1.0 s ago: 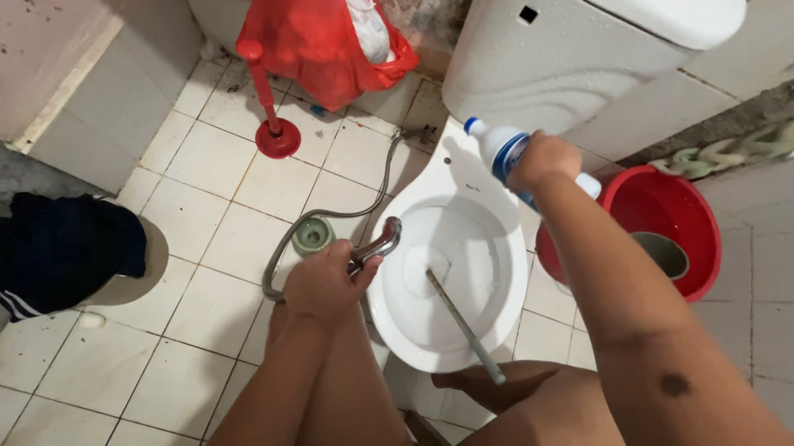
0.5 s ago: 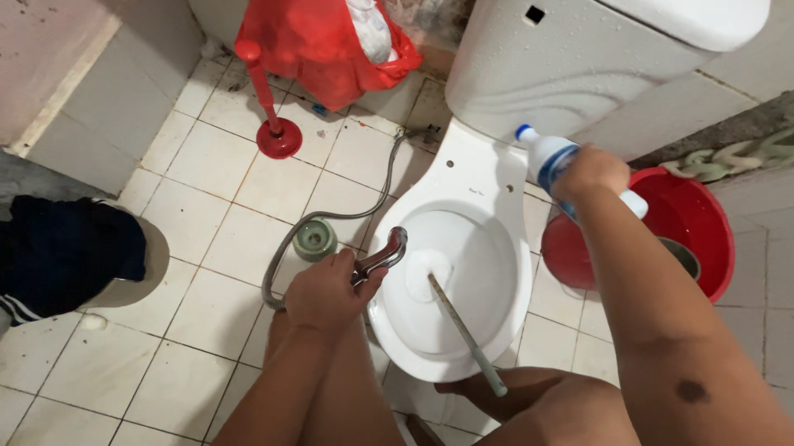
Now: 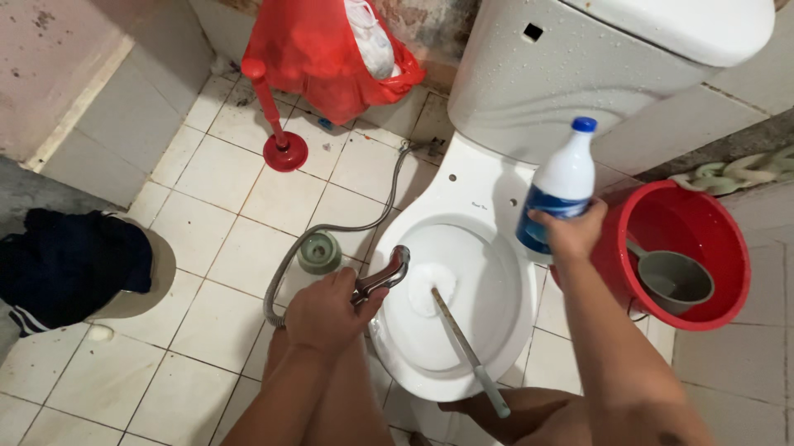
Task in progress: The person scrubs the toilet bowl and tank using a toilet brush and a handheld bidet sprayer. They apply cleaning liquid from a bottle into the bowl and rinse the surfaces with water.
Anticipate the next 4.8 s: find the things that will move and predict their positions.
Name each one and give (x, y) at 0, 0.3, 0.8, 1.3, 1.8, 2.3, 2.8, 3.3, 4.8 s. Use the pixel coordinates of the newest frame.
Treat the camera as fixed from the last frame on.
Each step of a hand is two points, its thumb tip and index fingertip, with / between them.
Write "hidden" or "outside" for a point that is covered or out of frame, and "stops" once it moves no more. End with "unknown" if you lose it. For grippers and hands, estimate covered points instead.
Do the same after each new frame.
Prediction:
white cleaner bottle with blue cap: (558, 192) (533, 185) (520, 183) stops
chrome bidet sprayer with hose: (386, 274) (385, 275) (400, 292) (431, 331) (433, 345) (424, 350) (420, 356) (384, 342) (378, 319)
long-handled toilet brush: (464, 343) (464, 343) (464, 343) (464, 343) (464, 343) (464, 343) (466, 345) (468, 347) (469, 366)
left hand: (384, 294)/(352, 296) (382, 293)/(350, 296) (400, 307)/(369, 309) (431, 342)/(404, 338) (429, 357)/(401, 349) (420, 365)/(387, 355) (415, 368)/(386, 359) (372, 354)/(344, 350) (371, 336)/(342, 323)
right hand: (533, 216)/(583, 199) (502, 201)/(553, 192) (480, 224)/(500, 236) (452, 301)/(444, 305) (447, 308)/(437, 312) (438, 313)/(436, 308) (443, 312)/(429, 320) (466, 350)/(472, 351) (459, 394)/(460, 373)

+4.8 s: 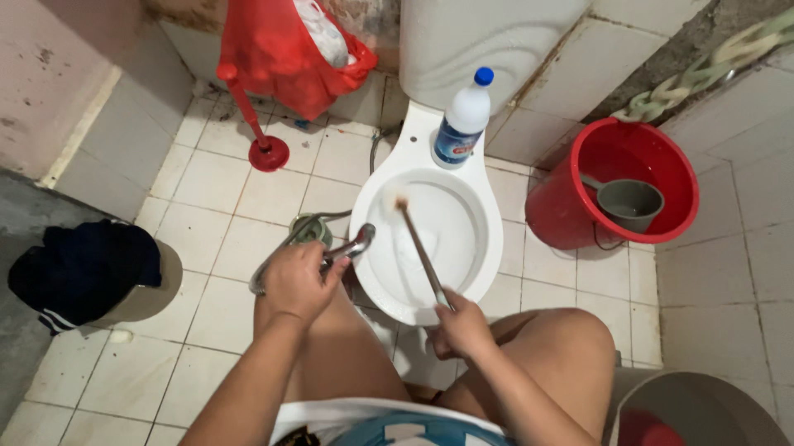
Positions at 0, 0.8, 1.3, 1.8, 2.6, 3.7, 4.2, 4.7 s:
chrome bidet sprayer with hose: (351, 247) (343, 246) (337, 248) (337, 249) (331, 247) (353, 243) stops
long-handled toilet brush: (424, 258) (424, 239) (412, 257) (430, 304) (537, 357) (555, 278) (589, 223) (567, 256)
left hand: (346, 260)/(322, 256) (337, 258)/(311, 259) (330, 260)/(309, 259) (333, 256)/(310, 261) (325, 257)/(302, 266) (349, 253)/(324, 259) stops
right hand: (439, 312)/(441, 298) (454, 302)/(455, 270) (469, 312)/(456, 280) (510, 366)/(486, 324) (641, 424)/(607, 372) (612, 330)/(594, 301) (625, 266)/(617, 251) (598, 291)/(591, 282)

